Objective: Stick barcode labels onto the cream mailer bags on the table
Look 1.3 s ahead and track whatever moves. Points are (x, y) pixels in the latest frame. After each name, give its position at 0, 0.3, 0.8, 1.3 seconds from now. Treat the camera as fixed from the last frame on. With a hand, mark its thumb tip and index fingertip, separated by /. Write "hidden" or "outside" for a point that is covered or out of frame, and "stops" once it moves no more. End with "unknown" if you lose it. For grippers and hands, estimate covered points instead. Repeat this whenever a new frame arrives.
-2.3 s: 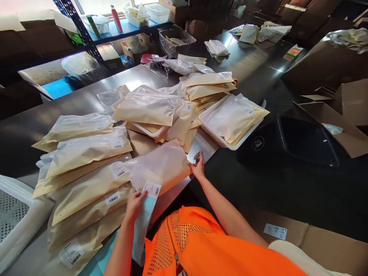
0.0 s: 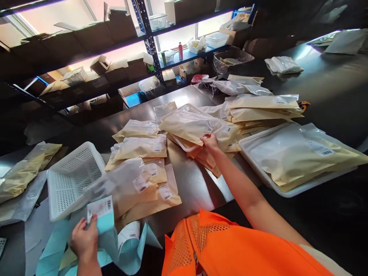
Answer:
cream mailer bag: (187, 125) (195, 155) (193, 189) (193, 186)
barcode label strip with blue backing: (103, 219) (139, 210) (176, 198) (180, 214)
left hand: (97, 212)/(95, 216) (132, 206)/(133, 203) (176, 191)/(171, 194) (183, 201)/(178, 205)
right hand: (200, 136)/(204, 133) (215, 175)/(213, 167) (199, 186)/(198, 180) (183, 208)/(189, 203)

